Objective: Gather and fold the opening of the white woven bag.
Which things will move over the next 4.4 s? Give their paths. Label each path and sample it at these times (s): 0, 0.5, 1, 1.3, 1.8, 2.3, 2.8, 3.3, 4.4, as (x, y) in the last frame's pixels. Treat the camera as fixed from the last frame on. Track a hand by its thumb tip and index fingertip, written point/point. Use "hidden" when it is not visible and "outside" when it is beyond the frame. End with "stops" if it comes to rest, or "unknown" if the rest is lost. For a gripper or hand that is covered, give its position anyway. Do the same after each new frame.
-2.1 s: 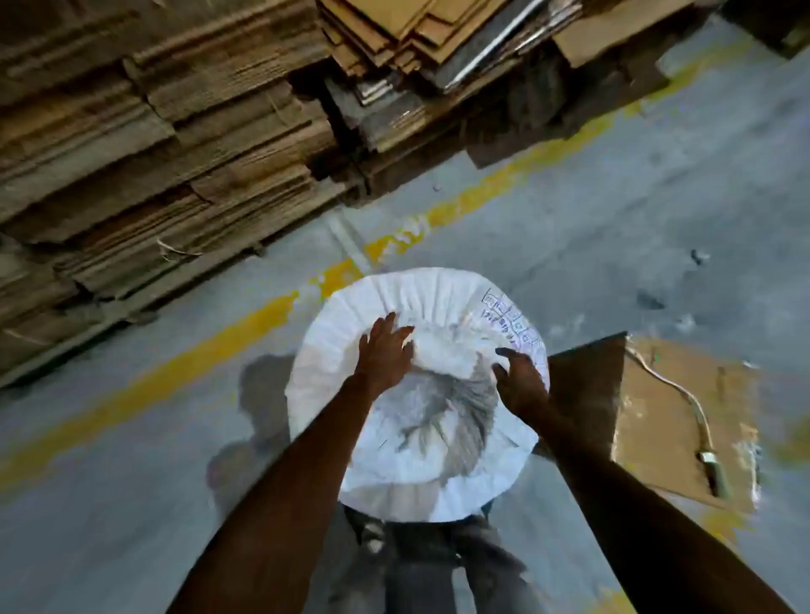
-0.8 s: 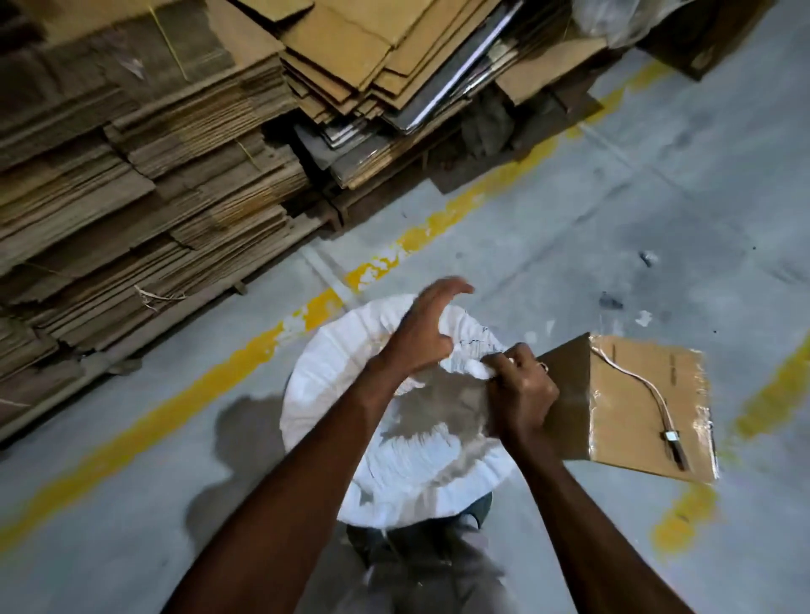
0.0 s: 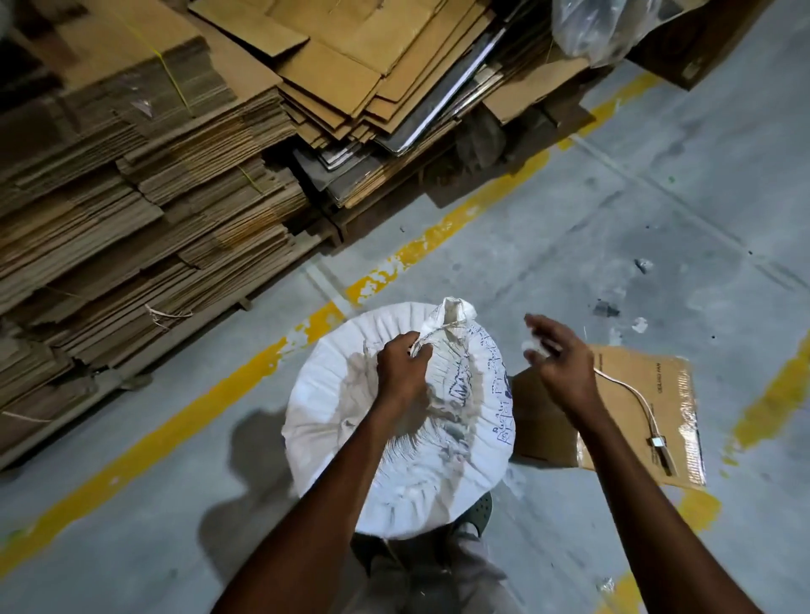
left hand: (430, 347)/(426, 347) (476, 419)/(442, 360) (412, 394)/(410, 399) (427, 396)/(438, 397) (406, 407)/(401, 391) (415, 404)/(427, 401) (445, 428)/(412, 384) (379, 399)/(386, 386) (366, 408)/(383, 399)
right hand: (519, 360)/(524, 325) (447, 376)/(460, 368) (461, 417)/(452, 408) (411, 418)/(418, 377) (451, 399)/(451, 386) (425, 403)/(438, 397) (435, 390)/(443, 389) (423, 414)/(422, 392) (416, 412)/(418, 398)

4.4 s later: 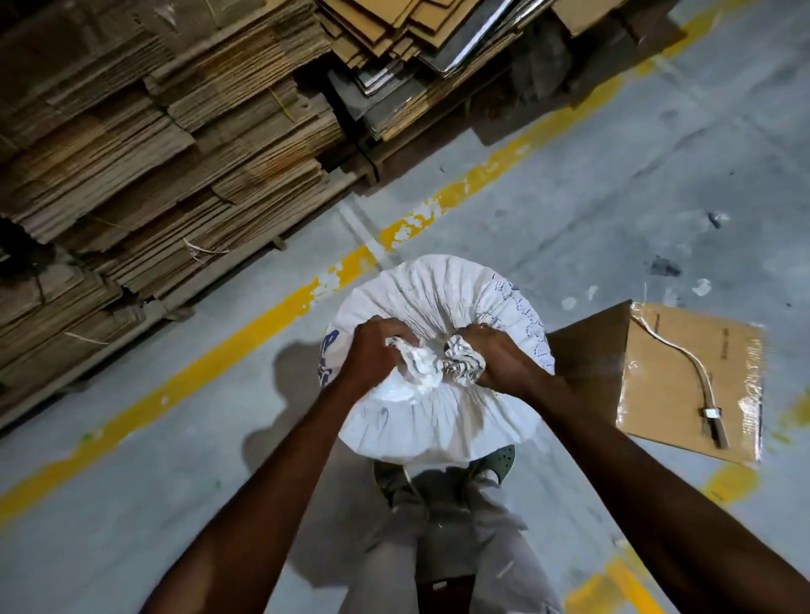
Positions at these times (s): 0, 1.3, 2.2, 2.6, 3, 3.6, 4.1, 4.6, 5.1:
left hand: (397, 353)/(416, 346) (424, 339)/(427, 335) (423, 376)/(409, 344) (358, 330)/(354, 313) (416, 320)/(413, 327) (426, 356)/(411, 304) (408, 294)/(428, 292) (430, 316)/(435, 300) (444, 355)/(435, 335)
right hand: (450, 361)/(453, 347) (419, 366)/(424, 330) (442, 333)/(454, 317) (435, 335)/(451, 329) (432, 344)/(442, 329) (438, 330)/(457, 314) (441, 341)/(452, 322) (420, 344)/(433, 320) (402, 354)/(444, 306)

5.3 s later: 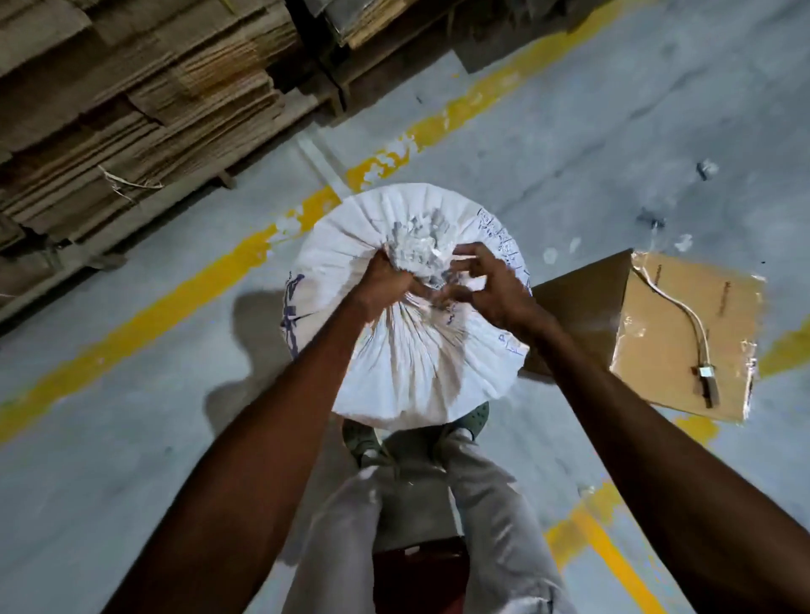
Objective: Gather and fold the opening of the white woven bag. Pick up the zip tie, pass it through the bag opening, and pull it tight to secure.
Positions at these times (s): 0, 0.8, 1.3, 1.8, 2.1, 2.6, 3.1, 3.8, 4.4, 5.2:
white woven bag: (408, 306) (406, 368) (413, 403) (417, 394) (414, 388) (416, 351) (417, 337) (421, 334) (452, 332) (452, 332)
white zip tie: (686, 308) (686, 308) (686, 308) (686, 308) (686, 308) (686, 308) (686, 308) (686, 308) (675, 302) (629, 275)
left hand: (424, 299)/(423, 266) (437, 323)/(402, 291) (435, 324)/(419, 299) (445, 342)/(437, 310) (444, 334)/(436, 302) (432, 304)/(427, 281) (427, 296)/(424, 274) (433, 295)/(426, 263) (657, 331)/(682, 324) (598, 289)/(621, 292)
right hand: (445, 299)/(455, 260) (398, 276)/(418, 242) (449, 351)/(488, 292) (414, 321)/(444, 292) (430, 294)/(456, 284) (438, 285)/(469, 254) (438, 294)/(441, 273) (453, 303)/(467, 270) (688, 347)/(703, 325) (657, 334)/(644, 330)

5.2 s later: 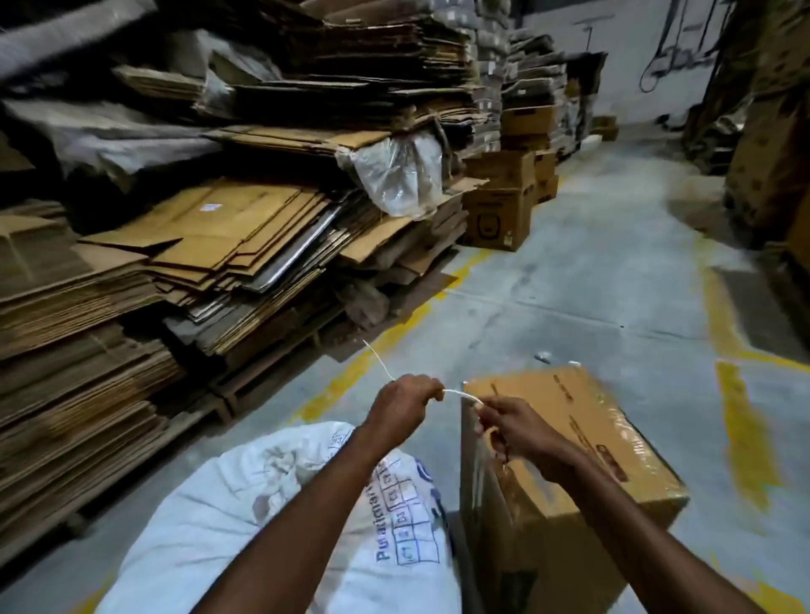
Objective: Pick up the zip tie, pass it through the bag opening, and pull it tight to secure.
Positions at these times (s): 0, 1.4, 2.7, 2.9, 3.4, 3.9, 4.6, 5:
white woven bag: (291, 532) outside (254, 589) (250, 584) (250, 588) (241, 591) (245, 593) (238, 602)
white zip tie: (453, 391) (340, 530) (338, 579) (285, 504) (243, 557) (269, 523) (295, 533) (287, 538)
left hand: (417, 402)/(439, 396) (275, 508)/(253, 486) (256, 525)/(253, 537) (268, 504)/(266, 514) (195, 566)/(214, 561) (231, 527)/(240, 516) (252, 555)/(264, 535) (233, 542)/(242, 543)
right hand: (479, 408)/(468, 411) (308, 513)/(298, 511) (266, 563)/(269, 552) (257, 539)/(279, 551) (252, 531)/(280, 551) (253, 534)/(277, 545) (276, 548)/(282, 542) (276, 541)/(281, 540)

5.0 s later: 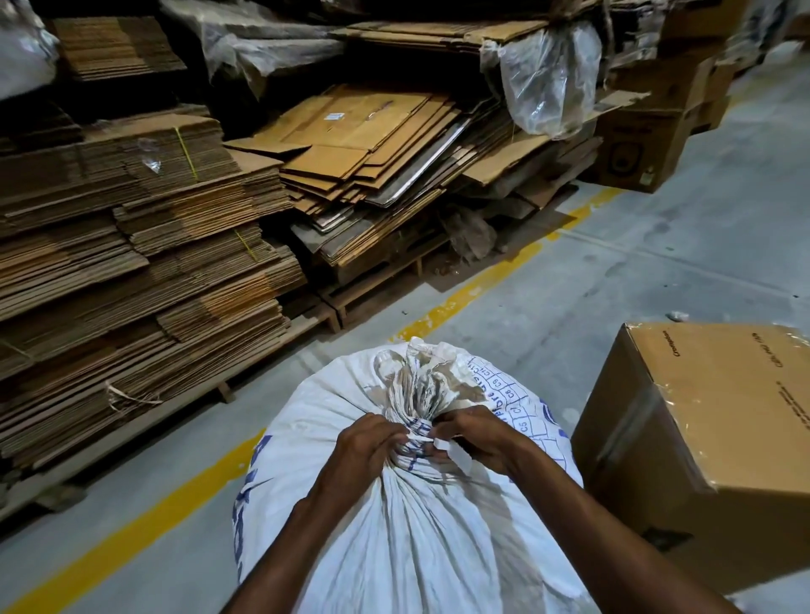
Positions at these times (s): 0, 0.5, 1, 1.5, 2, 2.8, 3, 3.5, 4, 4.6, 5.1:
white zip tie: (423, 439) (422, 442) (422, 443) (430, 434) (433, 436) (439, 429) (439, 432) (448, 441) (452, 446) (453, 450) (450, 463)
left hand: (401, 431)/(405, 434) (402, 434)/(405, 444) (396, 431)/(396, 448) (422, 432)/(421, 453) (418, 452)/(421, 432) (417, 430)/(419, 429) (418, 437)/(418, 439) (418, 440)/(417, 449) (423, 442)/(423, 454) (438, 451)/(443, 446) (442, 464)/(450, 449)
right hand: (429, 440)/(428, 440) (431, 437)/(432, 439) (427, 438)/(432, 437) (435, 423)/(424, 422) (451, 432)/(448, 443) (465, 441)/(459, 436) (463, 429)/(458, 426) (460, 443)/(462, 450) (463, 437)/(462, 463) (459, 454)/(476, 479) (461, 467)/(464, 486)

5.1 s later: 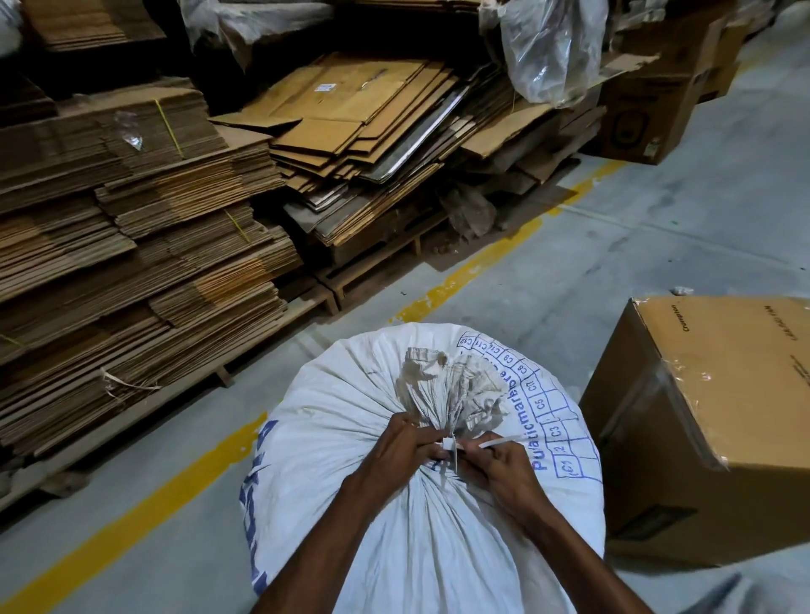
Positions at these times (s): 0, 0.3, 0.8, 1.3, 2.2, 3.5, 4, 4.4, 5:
white zip tie: (452, 444) (449, 443) (450, 438) (438, 443) (436, 444) (436, 439) (448, 445) (449, 431) (439, 422)
left hand: (444, 445)/(452, 431) (445, 449)/(449, 430) (446, 442)/(458, 430) (435, 448)/(444, 434) (429, 449)/(435, 436) (428, 445)/(434, 433) (448, 443)/(455, 434) (429, 432)/(445, 424) (417, 423)/(420, 416)
right hand: (463, 449)/(467, 468) (467, 442)/(468, 461) (468, 426)/(457, 442) (463, 440)/(444, 445) (459, 462)/(452, 473) (460, 445)/(478, 456) (445, 432)/(443, 450) (441, 447)/(443, 444) (457, 428)/(458, 427)

